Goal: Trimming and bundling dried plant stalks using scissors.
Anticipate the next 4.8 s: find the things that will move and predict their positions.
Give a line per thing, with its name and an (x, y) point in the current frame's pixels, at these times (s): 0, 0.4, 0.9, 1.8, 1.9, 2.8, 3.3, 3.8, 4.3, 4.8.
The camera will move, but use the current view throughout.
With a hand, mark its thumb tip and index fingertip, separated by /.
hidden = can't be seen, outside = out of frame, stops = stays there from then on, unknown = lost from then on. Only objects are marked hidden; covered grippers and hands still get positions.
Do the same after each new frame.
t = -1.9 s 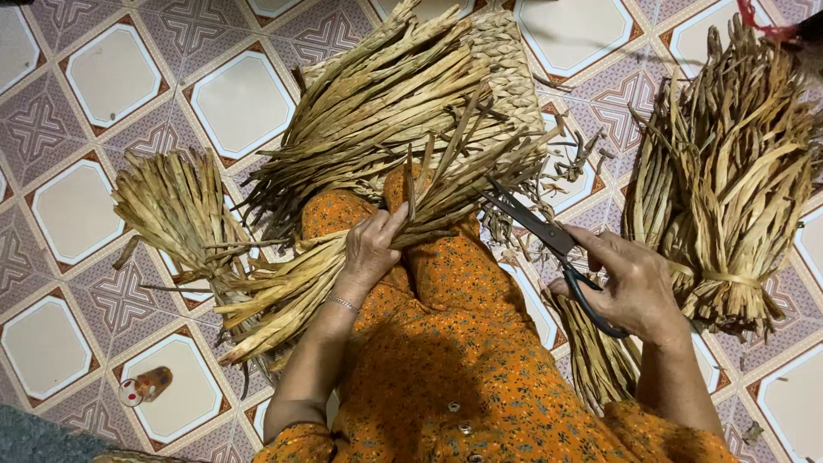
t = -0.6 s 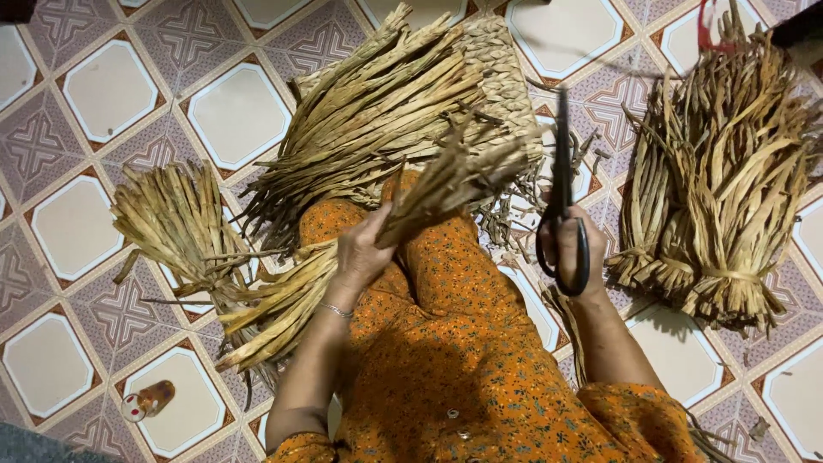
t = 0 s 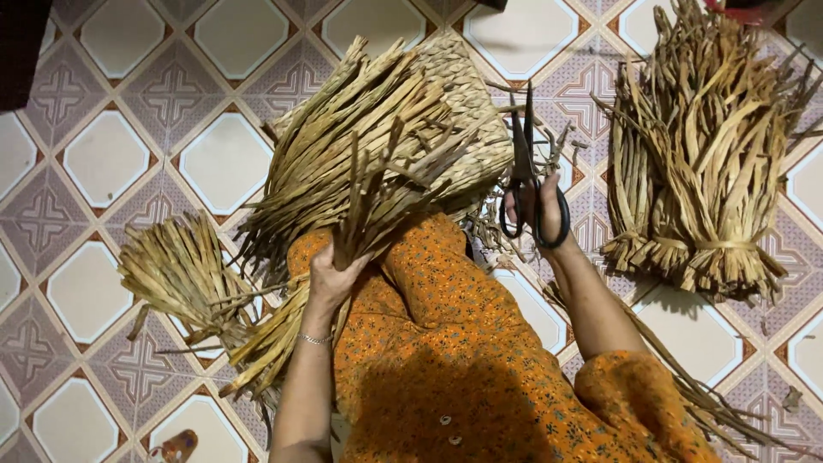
black scissors: (527, 177) (542, 161) (487, 204) (438, 215) (428, 213) (429, 254) (407, 278) (411, 267) (404, 256) (403, 253)
bundle of long dried stalks: (341, 257) (324, 250) (305, 246) (300, 255) (298, 254) (274, 264) (252, 262) (248, 259) stops
left hand: (368, 253)/(361, 243) (348, 242)/(345, 255) (325, 239)/(323, 233) (329, 239)/(321, 218) (328, 239)/(317, 219) (262, 243)/(293, 244) (228, 248)/(271, 232) (216, 247)/(256, 238) (221, 248)/(262, 232) (218, 255)/(264, 256)
right hand: (557, 175)/(507, 176) (554, 167)/(524, 159) (493, 212)/(475, 190) (441, 245)/(440, 199) (428, 242)/(429, 198) (449, 268)/(421, 262) (428, 270)/(385, 283) (430, 268)/(394, 263) (414, 247)/(389, 253) (411, 248)/(391, 251)

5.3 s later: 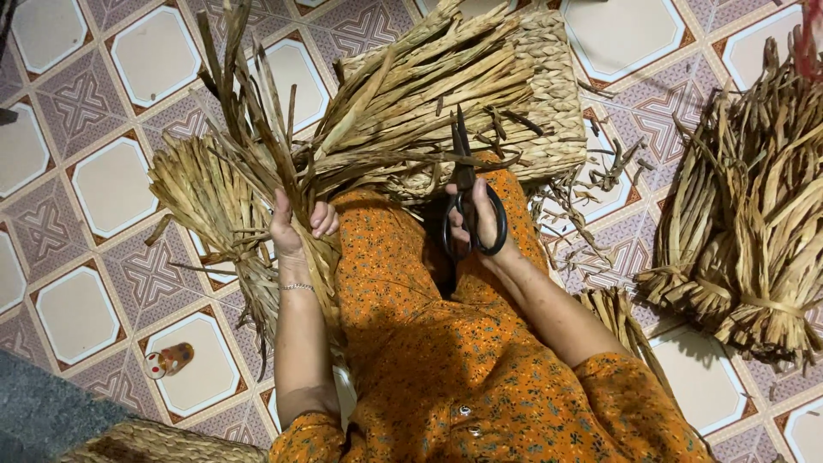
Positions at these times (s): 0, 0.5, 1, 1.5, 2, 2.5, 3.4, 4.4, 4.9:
black scissors: (467, 189) (466, 243) (490, 256) (491, 224) (468, 247) (468, 206) (514, 202) (539, 197) (604, 205)
bundle of long dried stalks: (296, 199) (279, 198) (279, 200) (278, 203) (267, 212) (269, 220) (299, 224) (305, 226) (319, 226)
left hand: (270, 189)/(317, 192) (252, 188)/(295, 183) (250, 186)/(291, 174) (252, 196)/(294, 188) (243, 209)/(283, 238) (246, 209)/(286, 218) (287, 214)/(314, 240) (299, 230)/(314, 214) (315, 239)/(322, 202)
right hand: (484, 179)/(447, 189) (484, 231)/(444, 243) (520, 249)/(466, 260) (510, 217)/(469, 224) (491, 246)/(448, 243) (496, 206)/(448, 202) (527, 223)/(505, 226) (552, 211)/(520, 197) (634, 241)/(575, 194)

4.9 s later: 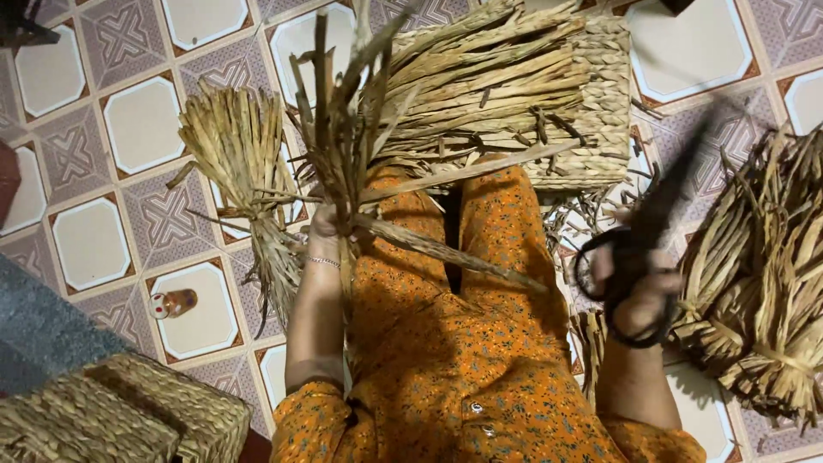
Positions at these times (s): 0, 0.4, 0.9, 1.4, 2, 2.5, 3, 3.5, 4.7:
black scissors: (647, 234) (477, 246) (479, 225) (495, 262) (494, 237) (488, 230) (475, 229) (499, 217) (515, 168)
bundle of long dried stalks: (343, 199) (353, 205) (361, 205) (383, 200) (393, 202) (399, 202) (400, 203) (401, 201) (413, 211)
left hand: (338, 212)/(350, 176) (349, 217)/(360, 208) (352, 200)/(376, 181) (398, 175)/(411, 169) (392, 171)/(398, 163) (401, 172)/(407, 159) (404, 171)/(412, 165) (403, 171)/(411, 163) (438, 198)/(433, 212)
right hand: (672, 276)/(617, 217) (502, 247)/(455, 242) (491, 224)/(466, 225) (496, 287)/(497, 241) (499, 252)/(500, 262) (485, 261)/(500, 214) (473, 257)/(479, 217) (497, 238)/(493, 213) (505, 200)/(516, 160)

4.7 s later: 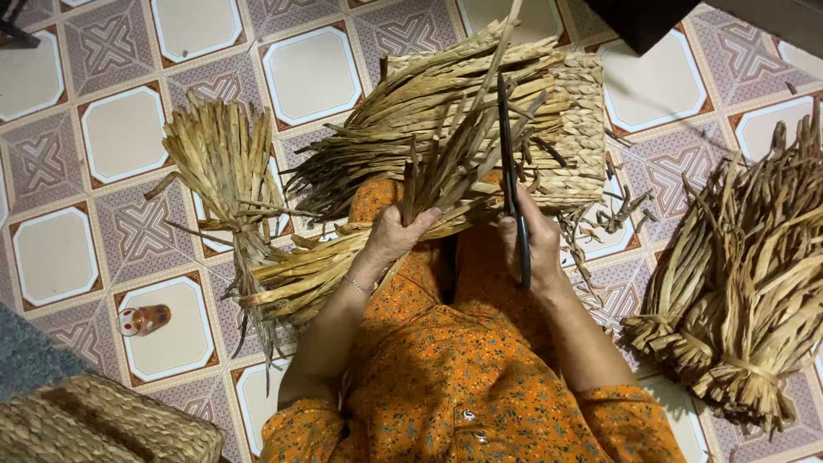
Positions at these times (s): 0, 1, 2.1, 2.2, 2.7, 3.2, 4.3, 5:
black scissors: (511, 186) (579, 153) (562, 151) stops
bundle of long dried stalks: (409, 225) (377, 201) (499, 224) (493, 225) (503, 226) (478, 219) (454, 221) (442, 232)
left hand: (434, 213)/(428, 227) (404, 217)/(395, 166) (509, 259)/(518, 184) (501, 284)/(508, 190) (433, 270)/(444, 187) (419, 216)/(437, 211) (391, 299)/(396, 288) (279, 250)/(292, 219)
right hand: (501, 216)/(511, 179) (566, 178)/(593, 155) (538, 210)/(545, 185) (542, 203)/(537, 194) (545, 217)/(554, 194) (692, 222)/(701, 215) (429, 247)/(405, 188) (420, 262)/(399, 199)

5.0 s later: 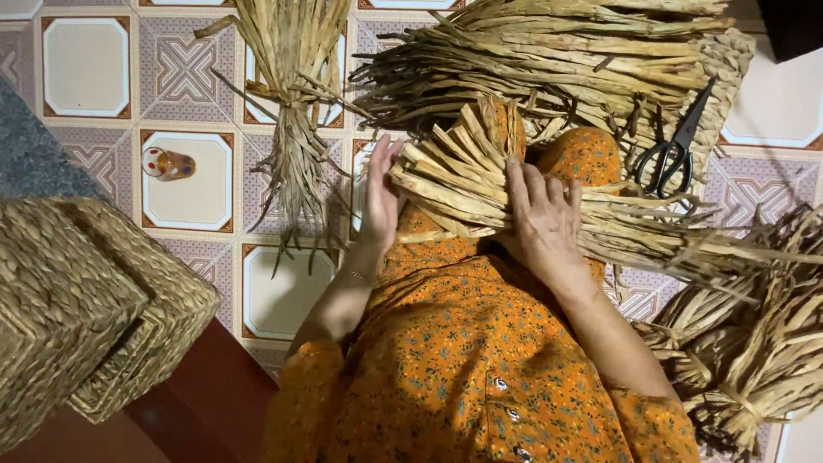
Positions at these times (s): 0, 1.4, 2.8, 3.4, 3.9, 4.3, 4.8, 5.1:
bundle of long dried stalks: (547, 208) (621, 214) outside outside outside outside (681, 453) (681, 453)
left hand: (369, 166)/(384, 137) (475, 258)/(484, 208) (508, 181)/(517, 140) (547, 197)/(564, 162) (537, 192)/(558, 157) (530, 185)/(548, 148) (515, 94)/(521, 54) (543, 83)/(543, 14)
right hand: (504, 230)/(520, 157) (493, 262)/(523, 151) outside (546, 413)/(575, 397) (545, 387)/(613, 403) (557, 381)/(599, 379) (580, 347)/(639, 353) (621, 306)/(645, 300)

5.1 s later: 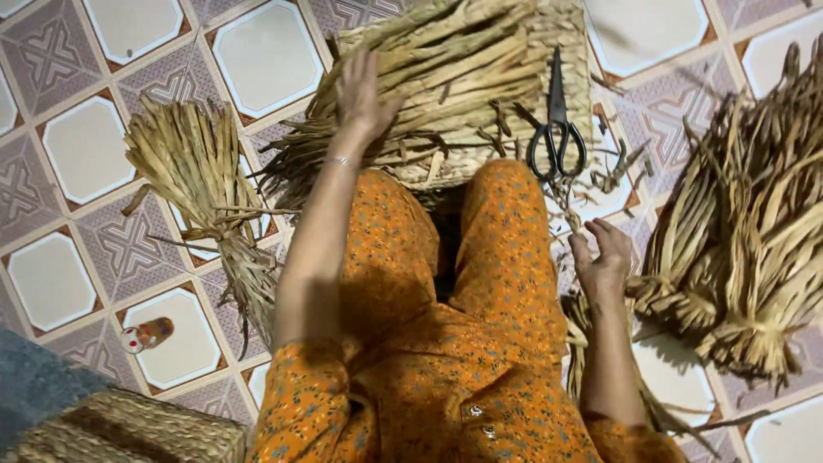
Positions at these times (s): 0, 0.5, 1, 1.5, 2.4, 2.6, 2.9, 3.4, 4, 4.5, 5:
handful of flat dried stalks: hidden (382, 90) (386, 73) (423, 115) (421, 125) (421, 140) (426, 149) (425, 162) (435, 159) (438, 155) (445, 149)
left hand: (405, 98)/(373, 47) (427, 105)/(403, 57) (399, 87)/(390, 47) (448, 135)/(447, 76) (452, 130)/(468, 85) (464, 148)/(491, 74) (460, 107)/(454, 82) (460, 118)/(454, 74) (454, 107)/(447, 91) (438, 106)/(444, 94) (450, 142)/(454, 134)
right hand: (573, 240)/(588, 225) (494, 197)/(496, 187) (483, 137)/(486, 120) (491, 90)/(489, 100) (579, 96)/(554, 73) (492, 125)/(467, 107) (526, 117)/(508, 122) (501, 124)/(497, 123) (507, 122)/(498, 119) (512, 121)/(502, 113) (518, 120)/(516, 91)

